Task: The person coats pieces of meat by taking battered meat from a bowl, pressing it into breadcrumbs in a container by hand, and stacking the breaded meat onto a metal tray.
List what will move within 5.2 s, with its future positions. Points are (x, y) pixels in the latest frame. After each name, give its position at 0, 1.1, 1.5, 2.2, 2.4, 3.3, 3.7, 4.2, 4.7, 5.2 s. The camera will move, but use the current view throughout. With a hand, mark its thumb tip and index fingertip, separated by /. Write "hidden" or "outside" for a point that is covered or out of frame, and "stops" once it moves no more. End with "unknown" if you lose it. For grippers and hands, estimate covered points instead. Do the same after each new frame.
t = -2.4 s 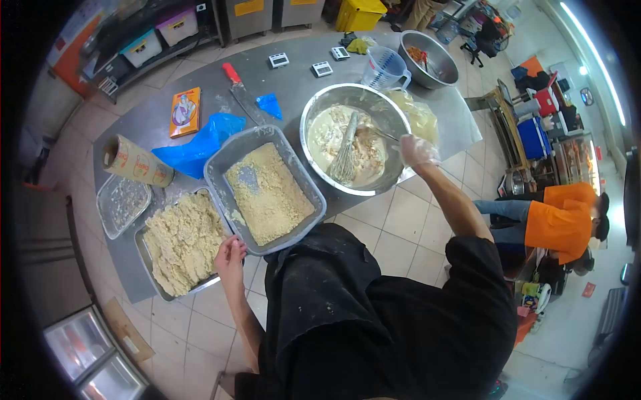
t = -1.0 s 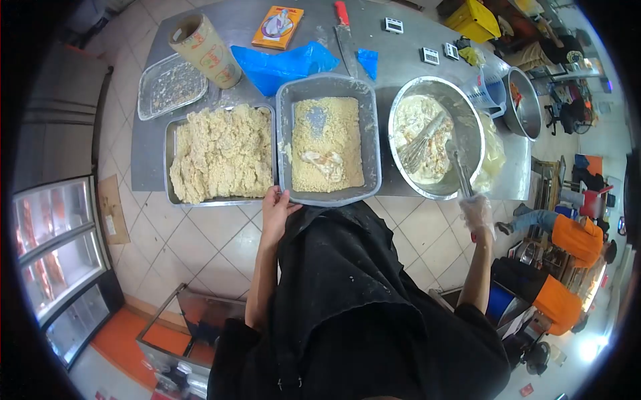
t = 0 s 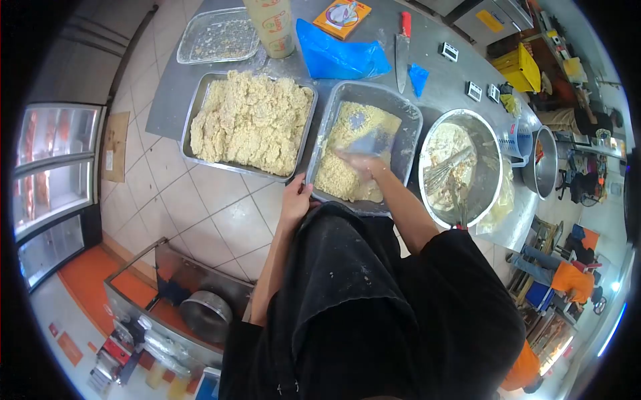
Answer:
piece of battered meat: (343, 170) (350, 148) (350, 170) (363, 125) (363, 125) (357, 130) (347, 158) (353, 118) (354, 125) (359, 142)
gray plastic tub of breadcrumbs: (365, 148) (363, 147) (365, 147) (368, 146) (368, 145) (363, 134) (360, 132) (360, 133) (359, 135) (364, 141)
right hand: (338, 156)/(344, 152) (364, 132)/(362, 133) (349, 163)/(355, 153) (370, 165)/(368, 165) (347, 150)/(335, 155) (351, 132)/(357, 114) (347, 149)/(347, 145) (378, 148)/(380, 147) (366, 114)/(363, 121) (343, 125)/(351, 118)

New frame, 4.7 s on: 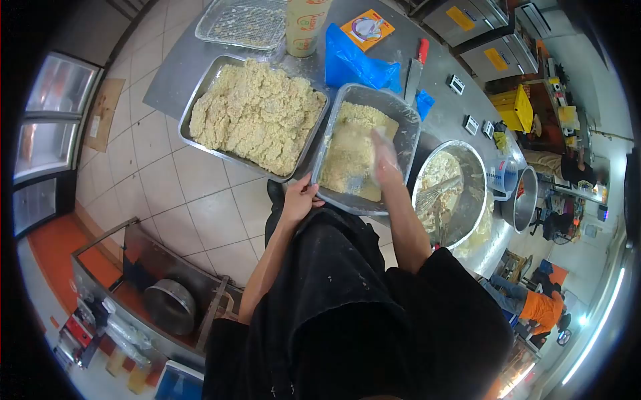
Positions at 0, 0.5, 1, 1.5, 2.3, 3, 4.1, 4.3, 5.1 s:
piece of battered meat: (359, 138) (360, 155) (361, 139) (360, 151) (365, 150) (360, 135) (362, 156) (369, 140) (371, 153)
gray plastic tub of breadcrumbs: (366, 149) (369, 159) stops
right hand: (375, 130)/(368, 136) (349, 136)/(357, 130) (350, 128)/(356, 119) (348, 143)/(355, 133) (368, 143)/(376, 137) (377, 172)/(383, 170) (352, 147)/(360, 132) (365, 127)/(371, 128) (366, 137)/(380, 137)

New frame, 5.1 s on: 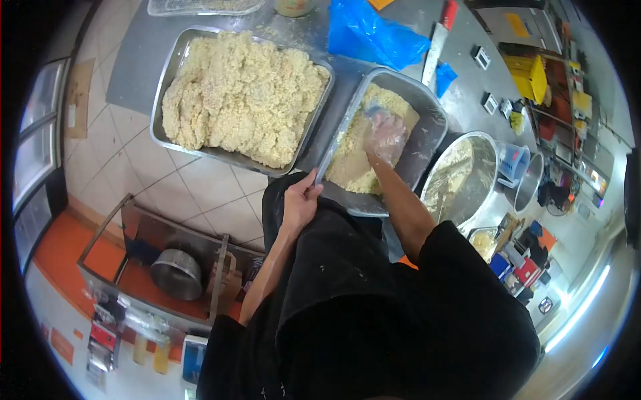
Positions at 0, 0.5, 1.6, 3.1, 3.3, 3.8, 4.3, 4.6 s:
piece of battered meat: (381, 135) (373, 156) (372, 134) (419, 142) (423, 127) (231, 63) (235, 43) (235, 43)
gray plastic tub of breadcrumbs: (381, 142) (383, 146) (382, 149) (382, 156) stops
left hand: (320, 187)/(315, 170) (322, 186)/(317, 168) (319, 182)/(315, 164) (317, 187)/(317, 167) (279, 194)/(282, 173) (196, 227)/(199, 217) (234, 251)/(237, 248) (180, 212)/(181, 203)
right hand: (377, 117)/(392, 116) (364, 141)/(379, 127) (397, 179)/(399, 166) (422, 162)/(428, 163) (434, 150)/(433, 140) (213, 63)/(217, 57) (179, 42)/(207, 40) (231, 39)/(150, 54)

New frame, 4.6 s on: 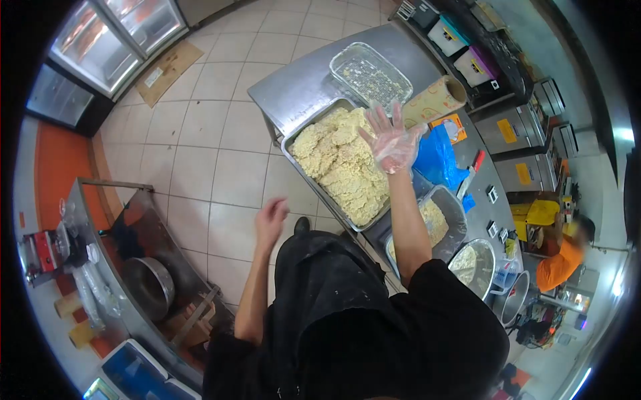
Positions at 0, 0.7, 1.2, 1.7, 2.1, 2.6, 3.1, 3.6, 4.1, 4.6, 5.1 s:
metal tongs with red handle: hidden hidden hidden hidden hidden hidden (490, 299) (446, 301) (462, 298) (469, 299) (487, 313)
piece of battered meat: hidden hidden hidden hidden hidden hidden hidden hidden (459, 285) (464, 286) (485, 288)
gray plastic tub of breadcrumbs: (429, 230) (429, 230) (429, 230) (429, 230) (429, 230) (429, 230) (429, 230) (429, 230) (436, 242) stops
left hand: (284, 205)/(284, 201) (398, 182)/(400, 159) (387, 189)/(379, 166) (381, 166)/(383, 161) (384, 174)/(382, 167) (375, 166)/(377, 155) (387, 199)/(387, 186) (390, 229)/(390, 205) (397, 242)/(392, 229) (394, 237)/(389, 231) (392, 237)/(390, 231)
right hand: (426, 127)/(393, 103) (455, 129)/(429, 87) (428, 137)/(405, 106) (442, 136)/(427, 104) (466, 137)/(451, 96) (481, 151)/(469, 102) (517, 216)/(507, 191) (444, 307)/(443, 308) (463, 309)/(464, 307) (469, 309)/(468, 309) (483, 328)/(482, 325)

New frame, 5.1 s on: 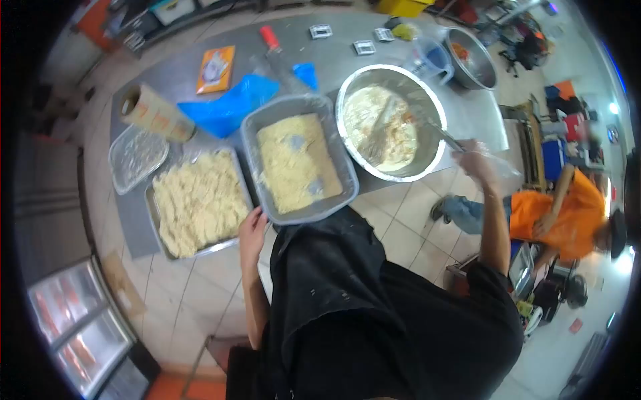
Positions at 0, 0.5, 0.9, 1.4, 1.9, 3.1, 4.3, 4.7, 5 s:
metal tongs with red handle: (441, 135) (365, 184) (404, 148) (389, 143) stops
piece of battered meat: (401, 120) (275, 181) (275, 181) (275, 181) (299, 182) (285, 157) (301, 166) (298, 162) (281, 141)
right hand: (457, 152)/(455, 148) (376, 201)/(374, 184) (391, 133)/(394, 134) (265, 153)/(277, 158) (284, 159)/(291, 167) (265, 152)/(266, 140) (280, 156)/(289, 145) (300, 159)/(294, 151) (320, 173)/(320, 171)

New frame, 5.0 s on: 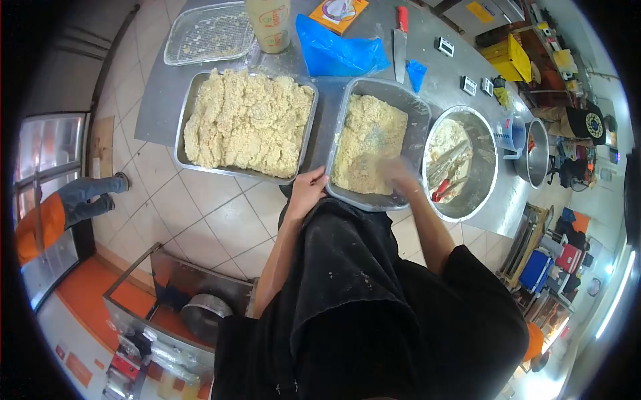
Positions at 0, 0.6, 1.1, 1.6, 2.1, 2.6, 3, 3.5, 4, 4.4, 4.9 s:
piece of battered meat: (365, 115) (372, 117) (363, 133) (363, 125) (357, 143) (375, 136) (374, 142) (366, 120) (373, 126) (376, 126) (381, 116)
left hand: (327, 177)/(327, 166) (329, 176)/(328, 166) (322, 179)/(322, 171) (319, 181)/(320, 175) (324, 182)/(320, 183) (330, 176)/(330, 168) (328, 175)/(325, 165) (327, 177)/(327, 166) (329, 178)/(328, 167) (330, 179)/(328, 169) (328, 182)/(325, 171)
right hand: (382, 167)/(380, 163) (366, 110)/(372, 104) (354, 123)/(356, 125) (355, 109)/(357, 107) (352, 129)/(357, 122) (367, 134)/(376, 133) (385, 150)/(394, 136) (354, 155)/(342, 158) (384, 102)/(388, 99) (363, 112)/(370, 115) (370, 101)/(376, 98)

